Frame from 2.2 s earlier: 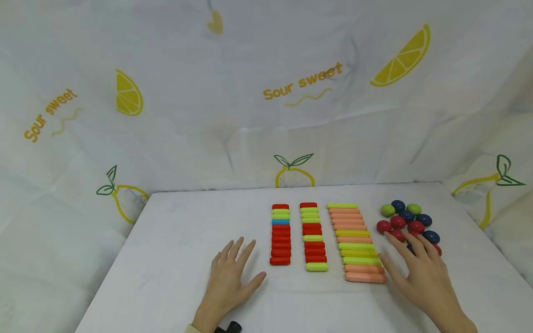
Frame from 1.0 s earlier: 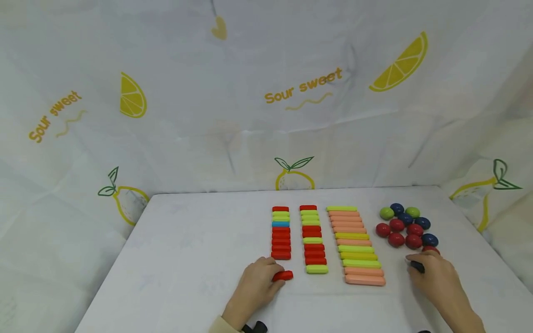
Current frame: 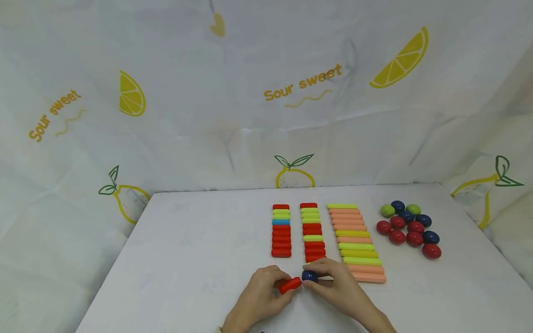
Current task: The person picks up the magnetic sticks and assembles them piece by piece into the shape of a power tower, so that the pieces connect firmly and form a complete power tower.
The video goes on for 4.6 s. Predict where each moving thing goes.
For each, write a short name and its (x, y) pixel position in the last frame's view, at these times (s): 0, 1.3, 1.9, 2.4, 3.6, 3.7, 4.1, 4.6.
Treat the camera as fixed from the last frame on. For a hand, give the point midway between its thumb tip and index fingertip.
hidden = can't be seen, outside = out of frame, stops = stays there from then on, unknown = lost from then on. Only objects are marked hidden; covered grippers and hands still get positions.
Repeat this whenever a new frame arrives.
short red magnetic stick: (290, 286) (281, 290) (277, 291) (279, 288) (272, 294) (271, 291) (279, 300) (281, 300)
dark blue magnetic ball: (310, 277) (262, 286) (261, 291) (263, 291) (266, 315) (270, 314) (291, 315) (297, 315)
red magnetic ball: (431, 251) (431, 251) (435, 252) (389, 247) (277, 271) (270, 268) (263, 282) (266, 285)
short red magnetic stick: (281, 253) (281, 253) (281, 253) (281, 253) (281, 253) (281, 253) (281, 256) (283, 270)
left hand: (302, 290) (284, 292) (286, 297) (288, 293) (287, 278) (283, 276) (279, 285) (280, 290)
right hand: (308, 280) (413, 240) (443, 257) (394, 249) (286, 267) (288, 262) (286, 262) (289, 274)

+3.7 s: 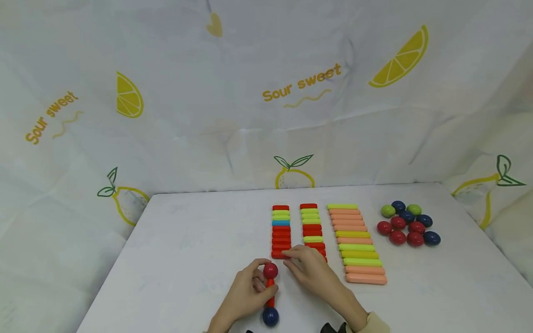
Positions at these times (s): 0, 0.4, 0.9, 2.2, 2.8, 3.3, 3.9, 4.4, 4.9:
short red magnetic stick: (271, 293) (279, 302) (281, 302) (281, 305) (281, 307) (281, 308) stops
dark blue magnetic ball: (270, 316) (291, 318) (297, 318) (300, 311) (301, 312) (301, 312) (299, 312) (296, 306) (297, 304)
red magnetic ball: (270, 270) (263, 284) (265, 287) (261, 296) (261, 296) (260, 304) (259, 314) stops
short red magnetic stick: (281, 254) (280, 258) (283, 272) (276, 284) (276, 285) (276, 285) (271, 289) (267, 290) (266, 290)
red magnetic ball: (384, 228) (384, 228) (384, 228) (385, 227) (384, 223) (303, 254) (278, 274) (273, 272) (271, 271)
short red magnetic stick: (281, 247) (281, 247) (281, 247) (281, 247) (281, 247) (281, 247) (281, 247) (282, 253) (286, 267)
left hand: (283, 278) (279, 287) (280, 292) (284, 290) (284, 290) (283, 291) (284, 284) (280, 280) (280, 279)
right hand: (288, 263) (286, 264) (289, 275) (385, 228) (385, 226) (305, 257) (280, 268) (286, 258) (285, 270)

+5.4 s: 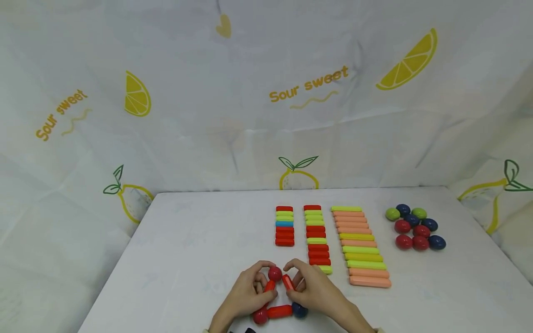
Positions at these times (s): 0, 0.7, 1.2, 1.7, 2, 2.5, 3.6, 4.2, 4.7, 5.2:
short red magnetic stick: (280, 312) (280, 309) (280, 309) (280, 309) (280, 309) (280, 309) (280, 306) (286, 284) (286, 285) (284, 271)
dark blue magnetic ball: (300, 309) (300, 307) (300, 307) (300, 307) (300, 307) (300, 307) (296, 295) (291, 265) (290, 266) (280, 252)
red magnetic ball: (261, 315) (261, 313) (261, 313) (261, 313) (261, 313) (261, 313) (262, 318) (279, 304) (279, 305) (286, 289)
red magnetic ball: (275, 274) (276, 273) (277, 271) (276, 271) (276, 272) (277, 273) (263, 276) (258, 271) (258, 273) (253, 275)
short red magnetic stick: (289, 285) (288, 289) (288, 289) (288, 289) (288, 289) (288, 289) (280, 285) (275, 268) (275, 268) (266, 263)
short red magnetic stick: (285, 242) (285, 242) (284, 248) (280, 253) (275, 263) (275, 267) (262, 269) (255, 266) (256, 267) (251, 268)
short red magnetic stick: (285, 236) (285, 236) (285, 236) (285, 236) (285, 236) (285, 236) (287, 243) (292, 253) (292, 258) (279, 245)
left hand: (283, 281) (285, 279) (284, 277) (284, 277) (284, 277) (283, 278) (277, 275) (268, 269) (269, 270) (263, 270)
right hand: (291, 287) (290, 257) (288, 254) (283, 256) (278, 266) (286, 253) (288, 245) (293, 255) (291, 263) (295, 242)

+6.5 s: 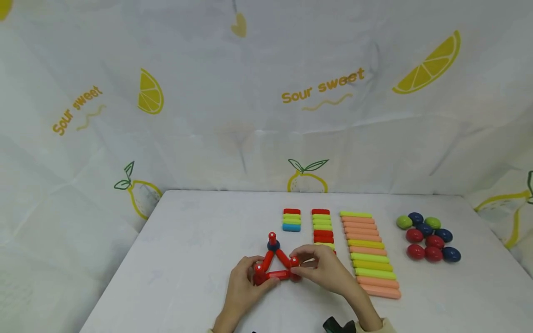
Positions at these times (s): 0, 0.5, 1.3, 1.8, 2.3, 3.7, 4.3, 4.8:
red magnetic ball: (416, 252) (416, 252) (412, 252) (354, 216) (273, 231) stops
red magnetic ball: (414, 236) (414, 236) (414, 236) (414, 236) (414, 236) hidden (411, 237) (404, 224)
right hand: (296, 266) (306, 265) (416, 255) (354, 219) (274, 234) (388, 212) (417, 238) (406, 225)

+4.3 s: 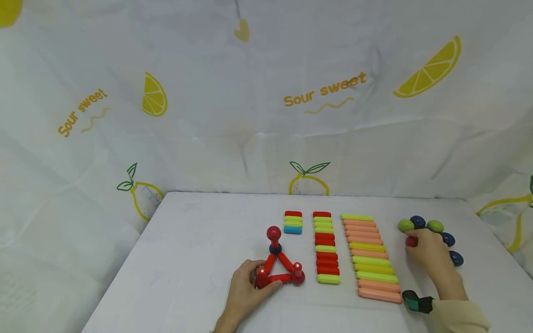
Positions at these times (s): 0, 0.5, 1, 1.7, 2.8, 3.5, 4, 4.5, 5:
red magnetic ball: (412, 240) (405, 227) (347, 225) (265, 259) (258, 266) stops
red magnetic ball: (434, 258) (434, 258) (434, 258) (434, 258) (434, 258) (434, 258) (433, 261) (410, 229) (345, 227)
right hand: (419, 241) (408, 228) (348, 226) (263, 262) (286, 250) (439, 248) (439, 261) (415, 230) (347, 231)

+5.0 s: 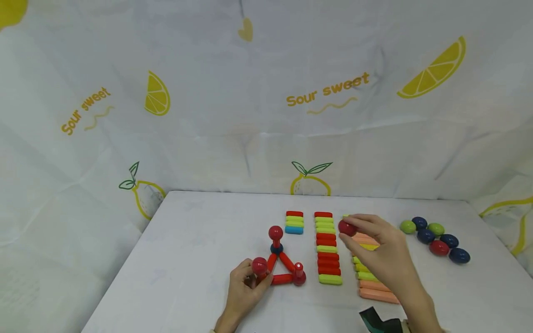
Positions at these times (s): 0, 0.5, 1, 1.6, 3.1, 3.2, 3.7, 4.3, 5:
red magnetic ball: (347, 228) (297, 255) (297, 262) (300, 259) stops
long peach magnetic stick: (380, 296) (380, 296) (380, 296) (380, 296) (304, 294) (288, 290) (278, 283) (276, 274) (274, 269)
right hand: (348, 232) (298, 261) (296, 267) (319, 267) (305, 300) (290, 298) (281, 288) (281, 280) (277, 273)

